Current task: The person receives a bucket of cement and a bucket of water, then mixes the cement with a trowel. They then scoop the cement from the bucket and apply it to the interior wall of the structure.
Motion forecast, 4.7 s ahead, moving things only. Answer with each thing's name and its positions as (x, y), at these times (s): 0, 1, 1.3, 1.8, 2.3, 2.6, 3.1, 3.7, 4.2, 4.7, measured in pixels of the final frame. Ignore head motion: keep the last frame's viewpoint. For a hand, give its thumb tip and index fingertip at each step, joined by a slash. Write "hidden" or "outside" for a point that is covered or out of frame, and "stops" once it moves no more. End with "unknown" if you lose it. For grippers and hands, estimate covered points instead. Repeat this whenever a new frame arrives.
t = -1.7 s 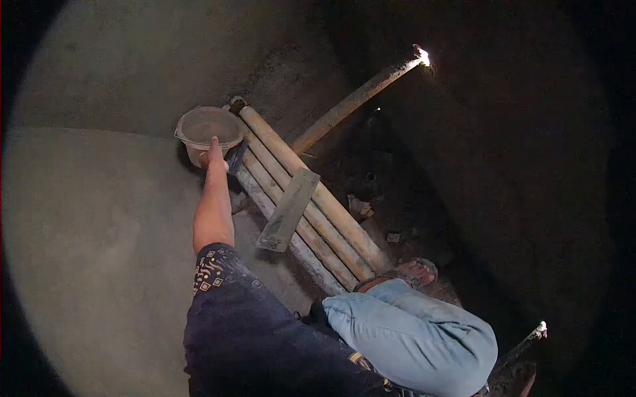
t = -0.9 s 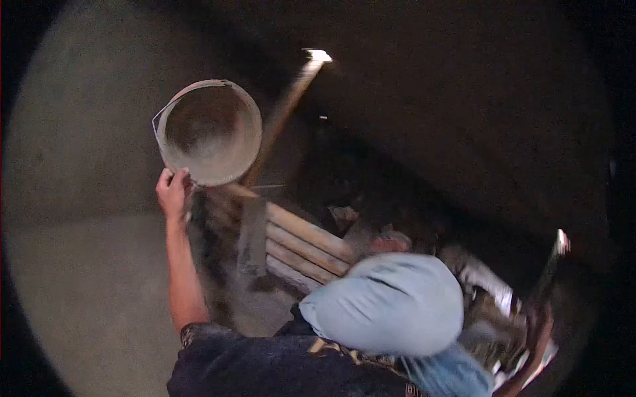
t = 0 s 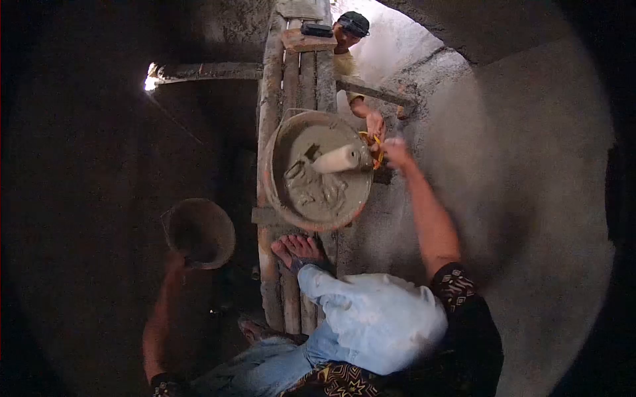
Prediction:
empty cement-stained bucket: (200, 233) (241, 186) (247, 181) (247, 168) (251, 151) (259, 148) hidden hidden hidden hidden
yellow water bucket: (376, 151) hidden hidden hidden hidden (397, 139) (358, 71) (326, 78) stops
wooden-handled trowel: (328, 161) (328, 161) (328, 161) (328, 161) (328, 161) (328, 161) (328, 161) (328, 161) (311, 166) (318, 163)
left hand: (180, 253)/(178, 254) (234, 203)/(229, 206) (241, 196)/(238, 200) (242, 180)/(236, 185) (249, 168)/(243, 174) (231, 187)/(233, 190) (206, 222)/(208, 224) (222, 212)/(222, 210) (283, 204)/(273, 190) (281, 198)/(269, 184)
right hand: (380, 142)/(382, 143) (383, 165)/(393, 168) (390, 183)/(399, 187) (396, 194)/(402, 199) (391, 164)/(394, 171) (425, 116)/(422, 127) (404, 28)/(405, 38) (357, 46)/(354, 49) (329, 183)/(324, 167) (354, 178)/(353, 165)

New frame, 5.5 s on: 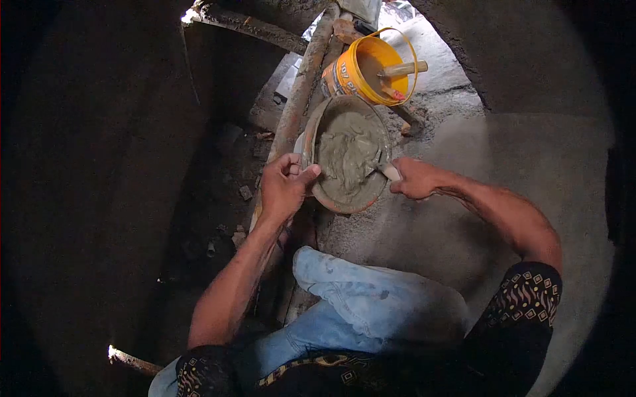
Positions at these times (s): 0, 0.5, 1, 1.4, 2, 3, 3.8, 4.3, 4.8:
wooden-handled trowel: (383, 170) (363, 183) (387, 193) (375, 169) (368, 163) (388, 133) (377, 193) (365, 195) (374, 193)
right hand: (394, 186)/(398, 180) (362, 191)/(367, 196) (430, 195)/(409, 204) (381, 159)/(380, 174) (385, 176)/(387, 152) (407, 164)/(409, 157) (375, 209)/(378, 209) (365, 196)/(370, 200) (398, 184)/(389, 196)

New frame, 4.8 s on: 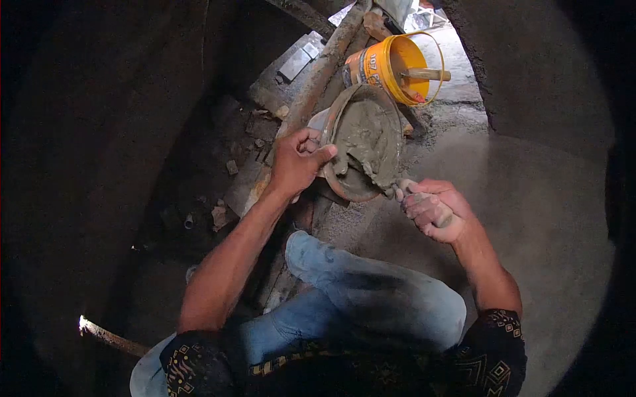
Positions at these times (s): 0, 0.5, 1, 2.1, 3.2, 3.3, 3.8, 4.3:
wooden-handled trowel: (390, 186) (399, 178) (386, 158) (410, 160) (395, 147) (405, 146) (394, 151) (406, 153)
left hand: (336, 148)/(326, 144) (334, 149)/(325, 141) (336, 149)/(327, 139) (336, 146)/(327, 138) (337, 146)/(328, 140) (335, 145)/(327, 140) (337, 146)/(323, 124) (330, 122)/(326, 101)
right hand: (415, 181)/(405, 191) (431, 181)/(417, 192) (389, 172)/(396, 179) (443, 184)/(444, 172) (407, 136)/(406, 142) (426, 142)/(423, 150) (428, 142)/(423, 149) (428, 162)/(431, 168)

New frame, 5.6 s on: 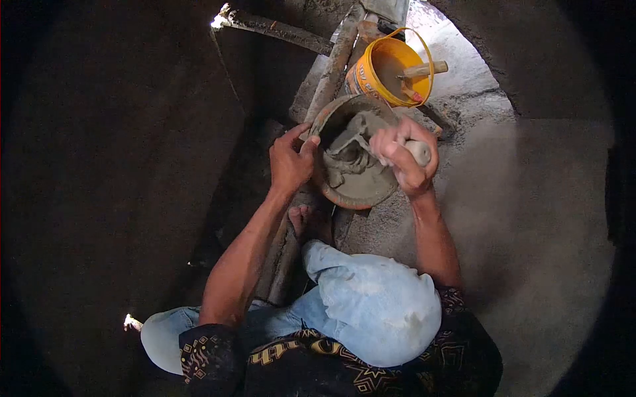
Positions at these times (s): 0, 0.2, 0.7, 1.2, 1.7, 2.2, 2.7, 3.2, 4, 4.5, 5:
wooden-handled trowel: (364, 144) (373, 147) (378, 150) (375, 157) (386, 158) (383, 163) (374, 164) (389, 114) (334, 143) (368, 152) (358, 151)
left hand: (315, 139)/(308, 124) (314, 139)/(309, 124) (316, 139)/(309, 126) (316, 137)/(310, 122) (315, 138)/(309, 125) (316, 139)/(311, 125) (315, 139)/(309, 126) (322, 181)/(303, 162) (317, 177)/(302, 146) (325, 146)/(324, 115) (314, 143)/(327, 112)
right hand: (389, 147)/(400, 150) (404, 158)/(414, 162) (400, 161)/(410, 164) (394, 156)/(402, 161) (408, 166)/(416, 170) (412, 171)/(420, 176) (399, 173)/(407, 174) (452, 129)/(447, 125) (344, 150)/(353, 148) (415, 167)/(414, 164) (391, 156)/(393, 160)

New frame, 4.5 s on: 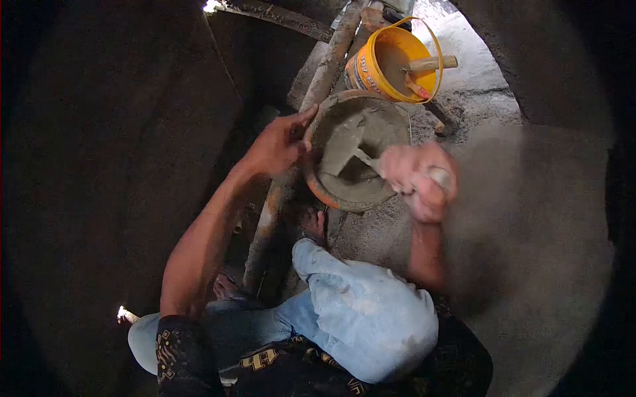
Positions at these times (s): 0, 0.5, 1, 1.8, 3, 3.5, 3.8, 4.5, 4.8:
wooden-handled trowel: (366, 158) (355, 154) (368, 157) (381, 166) (365, 170) (395, 124) (339, 135) (332, 158) (345, 151)
left hand: (319, 143)/(319, 108) (307, 139)/(323, 105) (308, 125)/(329, 94) (308, 126)/(328, 96) (317, 268)/(320, 245) (334, 205)/(337, 205) (328, 197)/(331, 198) (312, 184)/(316, 189) (305, 167)/(310, 173)
right hand: (419, 179)/(417, 174) (392, 162)/(394, 165) (413, 177)/(412, 178) (431, 186)/(431, 188) (395, 166)/(393, 173) (458, 130)/(453, 142) (370, 129)/(375, 135) (348, 168)/(367, 169) (378, 157)/(389, 161)

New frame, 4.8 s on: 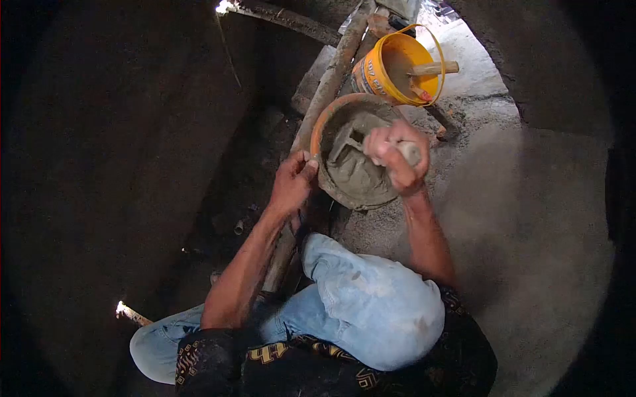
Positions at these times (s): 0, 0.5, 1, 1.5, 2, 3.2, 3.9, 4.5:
wooden-handled trowel: (356, 145) (370, 141) (393, 148) (379, 156) (372, 160) (349, 119) (351, 132) (374, 135)
left hand: (314, 163)/(319, 169) (316, 131)/(317, 140) (319, 122)/(320, 131) (319, 118)/(320, 127) (320, 117)/(321, 126) (328, 183)/(313, 156) (320, 144)/(322, 122) (318, 120)/(324, 101)
right hand: (386, 150)/(396, 155) (403, 146)/(407, 152) (434, 155)/(438, 162) (415, 159)/(417, 165) (404, 158)/(409, 161) (377, 109)/(385, 115) (366, 130)/(382, 136) (397, 133)/(407, 139)

